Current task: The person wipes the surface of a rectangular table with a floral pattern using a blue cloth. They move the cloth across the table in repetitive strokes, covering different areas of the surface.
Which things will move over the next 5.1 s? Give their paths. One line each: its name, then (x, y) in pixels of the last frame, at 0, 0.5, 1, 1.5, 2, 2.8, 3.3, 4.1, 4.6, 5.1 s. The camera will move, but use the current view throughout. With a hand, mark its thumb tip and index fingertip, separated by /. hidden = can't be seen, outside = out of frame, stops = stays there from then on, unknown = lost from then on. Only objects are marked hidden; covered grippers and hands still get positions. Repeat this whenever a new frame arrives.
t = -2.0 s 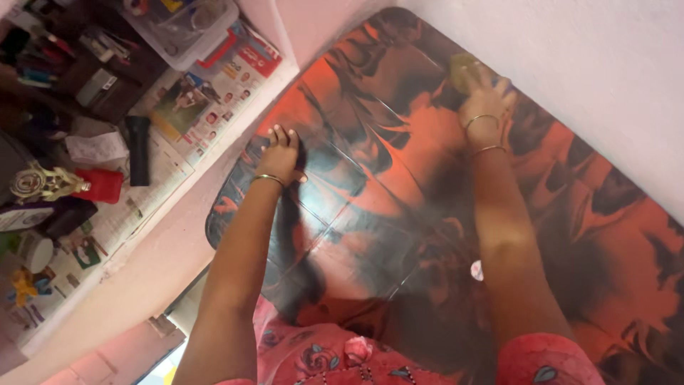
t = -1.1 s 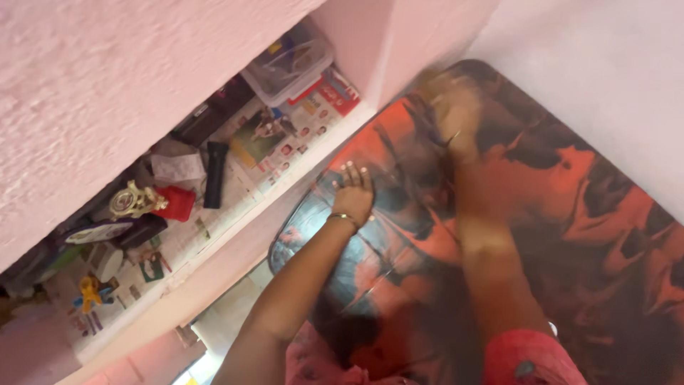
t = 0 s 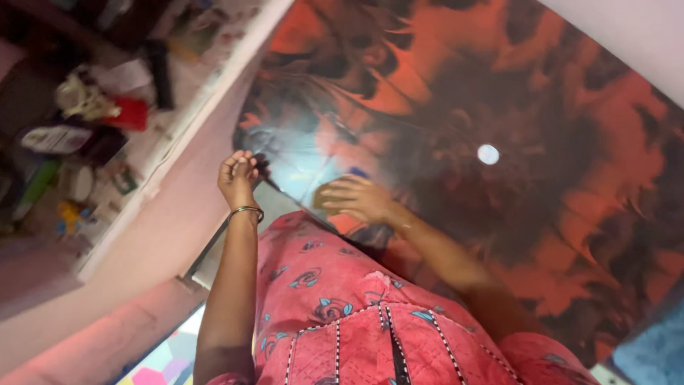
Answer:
blue and olive cloth: (337, 191) (522, 183) (558, 152) (453, 145) (647, 181) outside (488, 15) (456, 69) (576, 213) (507, 224)
left hand: (245, 160)/(242, 155) (313, 193)/(288, 145) (311, 192)/(283, 143) (410, 151)/(415, 90) (410, 151)/(415, 91) (412, 150)/(418, 88) (418, 151)/(422, 86) (412, 151)/(415, 87) (414, 151)/(412, 98) (325, 211)/(300, 189)
right hand: (345, 212)/(331, 204) (492, 200)/(501, 184) (545, 171)/(549, 164) (453, 159)/(450, 140) (599, 171)/(629, 167) (672, 174)/outside (478, 37)/(483, 11) (464, 89)/(460, 67) (550, 221)/(576, 203) (486, 233)/(501, 215)

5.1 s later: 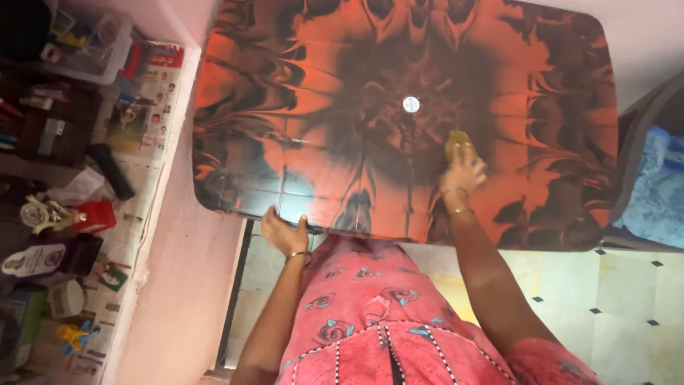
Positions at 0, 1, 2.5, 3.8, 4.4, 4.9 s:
blue and olive cloth: (458, 148) (404, 176) outside outside outside (217, 24)
left hand: (307, 217)/(276, 210) (308, 210)/(285, 219) (387, 110)/(374, 62) (389, 109)/(376, 62) (267, 110)/(243, 68) (269, 110)/(244, 68)
right hand: (448, 165)/(449, 144) (413, 192)/(407, 171) outside outside outside (210, 43)/(207, 38)

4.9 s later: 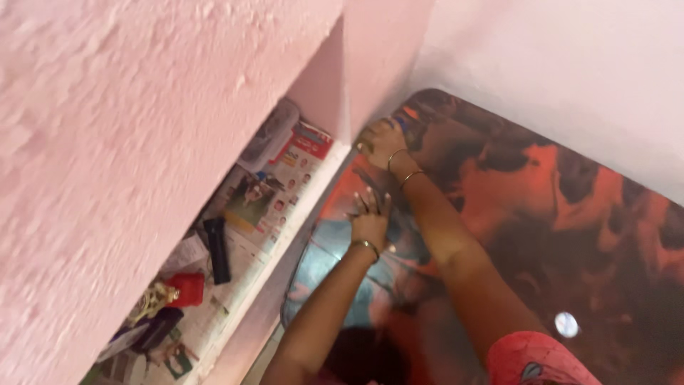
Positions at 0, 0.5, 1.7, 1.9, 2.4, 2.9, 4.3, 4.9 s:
blue and olive cloth: (379, 133) (445, 214) (449, 242) (453, 229) (456, 131) (377, 138) (550, 184) outside
left hand: (393, 250)/(387, 194) (371, 279)/(355, 252) (355, 290)/(340, 262) (353, 294)/(338, 262) (340, 285)/(322, 235) (342, 286)/(323, 236) (450, 269)/(436, 201) (435, 261)/(425, 193)
right hand: (363, 150)/(361, 141) (465, 211)/(458, 206) (446, 244)/(458, 216) (425, 256)/(440, 227) (447, 150)/(450, 127) (370, 166)/(376, 138) (537, 206)/(542, 185) outside

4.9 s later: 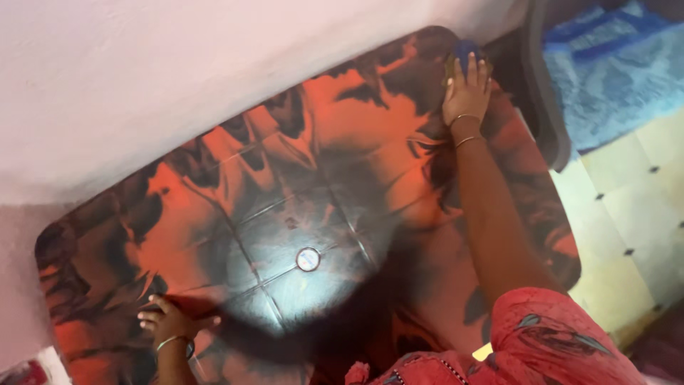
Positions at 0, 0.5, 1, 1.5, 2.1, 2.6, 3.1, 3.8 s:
blue and olive cloth: (467, 60) (556, 204) (452, 330) (480, 286) (420, 320) (420, 282) (492, 223) outside
left hand: (219, 320)/(148, 297) (219, 320)/(147, 296) (302, 320)/(267, 296) (320, 369)/(285, 337) (334, 355)/(276, 338) (339, 359)/(280, 344) outside outside
right hand: (448, 83)/(457, 62) (528, 212)/(550, 198) (434, 353)/(441, 332) (471, 313)/(468, 290) (440, 327)/(423, 316) (436, 303)/(421, 287) (491, 247)/(484, 228) outside

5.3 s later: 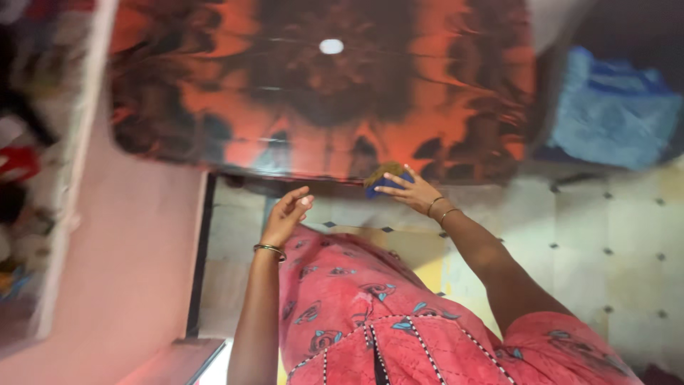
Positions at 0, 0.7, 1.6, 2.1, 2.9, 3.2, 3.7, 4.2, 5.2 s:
blue and olive cloth: (385, 180) (492, 160) (516, 53) outside (513, 0) (517, 64) (500, 185) (448, 230) (475, 129)
left hand: (306, 201)/(305, 190) (371, 143)/(376, 142) (447, 120)/(426, 74) (446, 122)/(427, 70) (447, 124)/(427, 70) (440, 121)/(430, 70) (456, 203)/(435, 188) (431, 291)/(420, 282) (434, 186)/(428, 171)
right hand: (400, 200)/(387, 195) (473, 174)/(491, 153) (501, 61)/(516, 39) outside outside (516, 39)/(512, 60) (497, 167)/(499, 190) (455, 220)/(442, 227) (539, 99)/(504, 105)

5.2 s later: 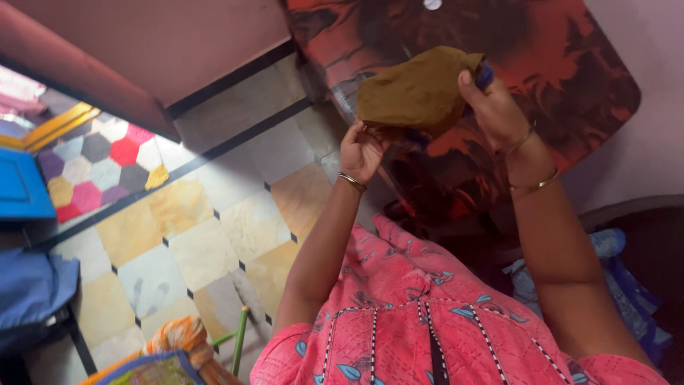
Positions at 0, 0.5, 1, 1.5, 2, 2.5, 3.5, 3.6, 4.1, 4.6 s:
blue and olive cloth: (420, 94) (413, 114) (403, 104) (389, 103) (323, 24) outside outside outside outside (555, 17)
left hand: (364, 126)/(373, 113) (349, 153)/(344, 151) (333, 155)/(331, 152) (318, 121)/(325, 120) (252, 90)/(261, 89) (238, 53)/(246, 54) outside outside outside outside
right hand: (461, 79)/(443, 72) (451, 136)/(454, 121) (388, 135)/(381, 117) (382, 134)/(370, 121) (305, 51)/(298, 36) outside outside outside outside (540, 7)/(561, 12)

